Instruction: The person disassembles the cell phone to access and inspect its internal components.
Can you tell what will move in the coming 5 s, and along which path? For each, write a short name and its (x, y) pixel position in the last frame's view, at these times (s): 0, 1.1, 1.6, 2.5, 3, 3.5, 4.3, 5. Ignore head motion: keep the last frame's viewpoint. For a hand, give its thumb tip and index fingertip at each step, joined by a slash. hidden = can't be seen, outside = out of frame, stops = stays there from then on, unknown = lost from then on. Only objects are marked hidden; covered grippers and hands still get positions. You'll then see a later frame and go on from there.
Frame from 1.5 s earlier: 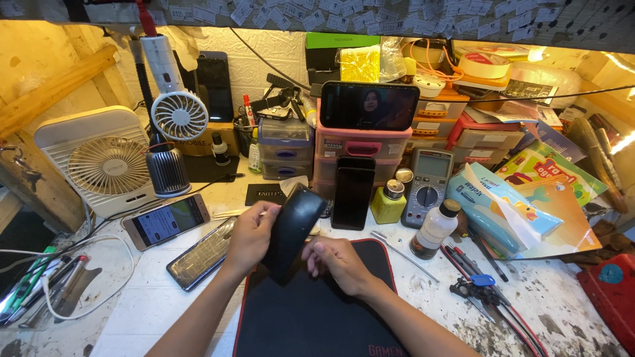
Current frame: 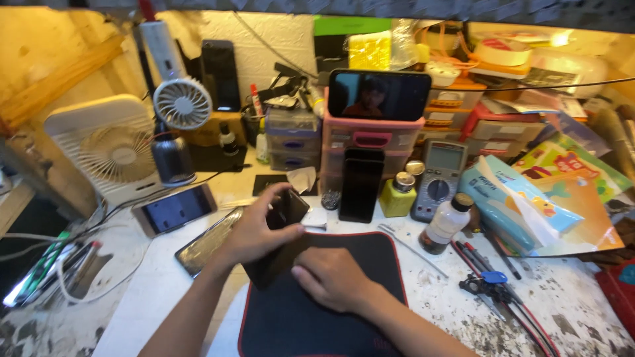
glossy black phone with curved back: (275, 238) (227, 238) (229, 241) (224, 241) (224, 241) (222, 241) (212, 249) (212, 249)
black smartphone with dark screen: (360, 187) (360, 187) (360, 187) (360, 187) (358, 189) (355, 206) (357, 195) (295, 216)
left hand: (301, 229)/(293, 186) (251, 239)/(240, 218) (252, 241)/(247, 205) (258, 232)/(243, 201) (257, 229)/(243, 202) (258, 227)/(244, 203) (309, 224)/(317, 235) (299, 218)/(291, 196)
right hand: (297, 271)/(303, 272) (301, 271)/(305, 273) (306, 266)/(308, 268) (355, 200)/(353, 172) (352, 201)/(349, 172) (354, 203)/(358, 172) (377, 199)/(384, 197) (312, 249)/(310, 230)

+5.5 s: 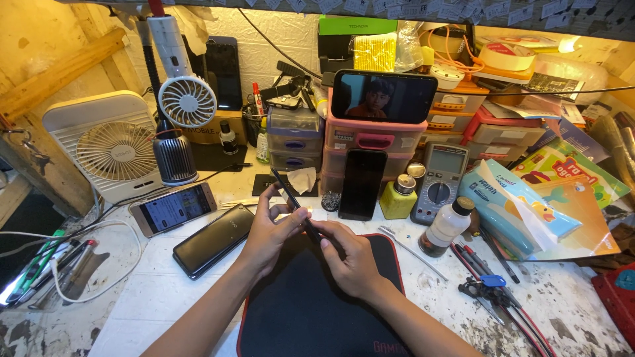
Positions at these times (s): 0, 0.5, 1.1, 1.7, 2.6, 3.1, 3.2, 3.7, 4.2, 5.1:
black smartphone with dark screen: (299, 208) (291, 212) (293, 215) (293, 216) (290, 218) (289, 216) (289, 215) (287, 214) (292, 220) (293, 227)
left hand: (304, 212)/(282, 183) (307, 218)/(286, 191) (310, 223)/(281, 194) (313, 224)/(283, 196) (312, 222)/(288, 203) (311, 218)/(286, 201) (311, 218)/(284, 200) (309, 217)/(283, 198) (308, 218)/(290, 205) (309, 216)/(292, 211)
right hand: (324, 241)/(314, 223) (318, 245)/(310, 230) (319, 242)/(307, 231) (320, 242)/(310, 235) (320, 241)/(312, 239) (318, 239)/(311, 235) (319, 237)/(311, 234) (319, 240)/(309, 236) (312, 250)/(311, 249) (311, 253)/(314, 254)

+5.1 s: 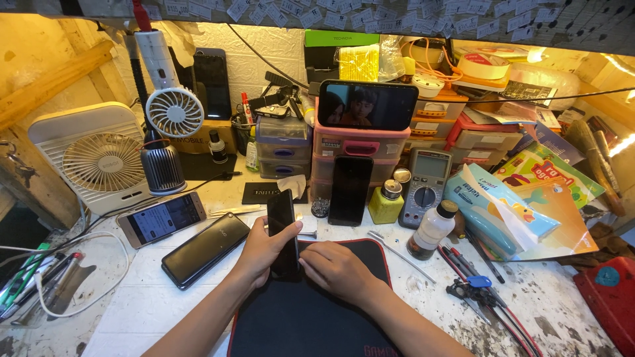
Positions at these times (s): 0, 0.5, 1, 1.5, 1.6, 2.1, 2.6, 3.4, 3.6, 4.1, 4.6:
black smartphone with dark screen: (284, 234) (279, 224) (262, 210) (263, 207) (263, 208) (263, 207) (268, 211) (271, 211) (272, 211) (282, 215) (282, 218)
left hand: (299, 223)/(283, 219) (293, 219)/(277, 211) (275, 197)/(255, 199) (277, 197)/(255, 197) (277, 198)/(255, 197) (274, 197)/(254, 197) (278, 202)/(262, 202) (283, 202)/(265, 198) (282, 200)/(268, 197) (289, 208)/(278, 201) (295, 212)/(280, 200)
right hand: (303, 260)/(305, 261) (302, 256)/(301, 254) (311, 215)/(308, 213) (301, 193)/(304, 197) (301, 193)/(305, 197) (318, 223)/(317, 220) (312, 255)/(321, 251) (317, 248)/(315, 248) (324, 235)/(327, 237) (315, 248)/(319, 250) (313, 251)/(318, 252)

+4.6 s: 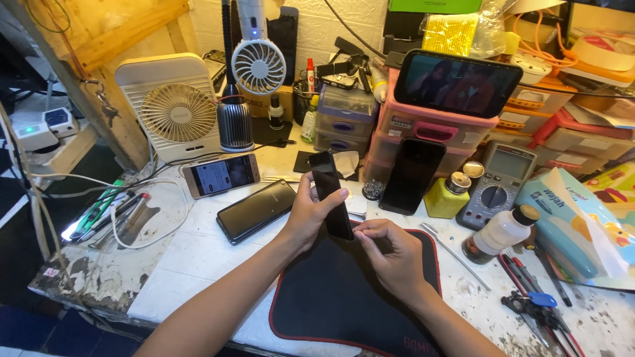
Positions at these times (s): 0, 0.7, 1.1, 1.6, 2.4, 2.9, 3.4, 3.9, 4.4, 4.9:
black smartphone with dark screen: (330, 196) (331, 195) (332, 195) (332, 198) (309, 168) (305, 168) (305, 169) (305, 170) (307, 171) (322, 173)
left hand: (344, 192)/(329, 178) (339, 187)/(329, 183) (341, 188)/(329, 182) (340, 188)/(331, 188) (317, 150)/(304, 155) (313, 149)/(300, 154) (314, 149)/(301, 152) (315, 150)/(301, 151) (314, 151)/(304, 157) (336, 172)/(319, 173)
right hand: (358, 235)/(363, 238) (354, 239)/(360, 245) (354, 241)/(361, 246) (355, 241)/(362, 247) (358, 190)/(360, 191) (354, 167)/(355, 162) (352, 172)/(356, 165) (354, 163)/(356, 167) (358, 181)/(356, 167) (270, 189)/(271, 163)

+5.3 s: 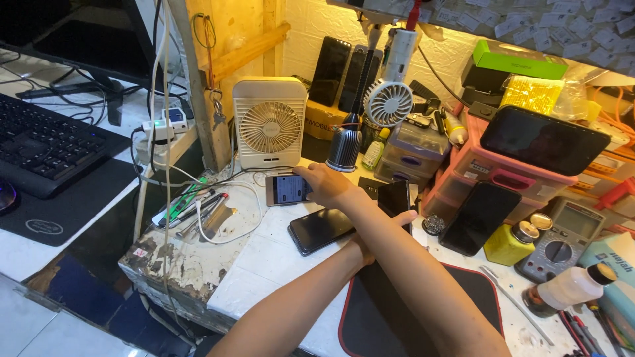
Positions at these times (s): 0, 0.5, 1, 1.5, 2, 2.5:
black smartphone with dark screen: (395, 206) (396, 211) (417, 227) (441, 289) (429, 285) (424, 284)
left hand: (412, 208)/(374, 202) (421, 209)/(378, 204) (435, 232)/(406, 220) (430, 249)/(420, 232) (556, 149)/(549, 108) (545, 156)/(553, 124)
right hand: (310, 197)/(296, 171) (308, 201)/(299, 173) (423, 237)/(438, 207) (459, 261)/(418, 269) (441, 258)/(400, 278) (432, 259)/(394, 282)

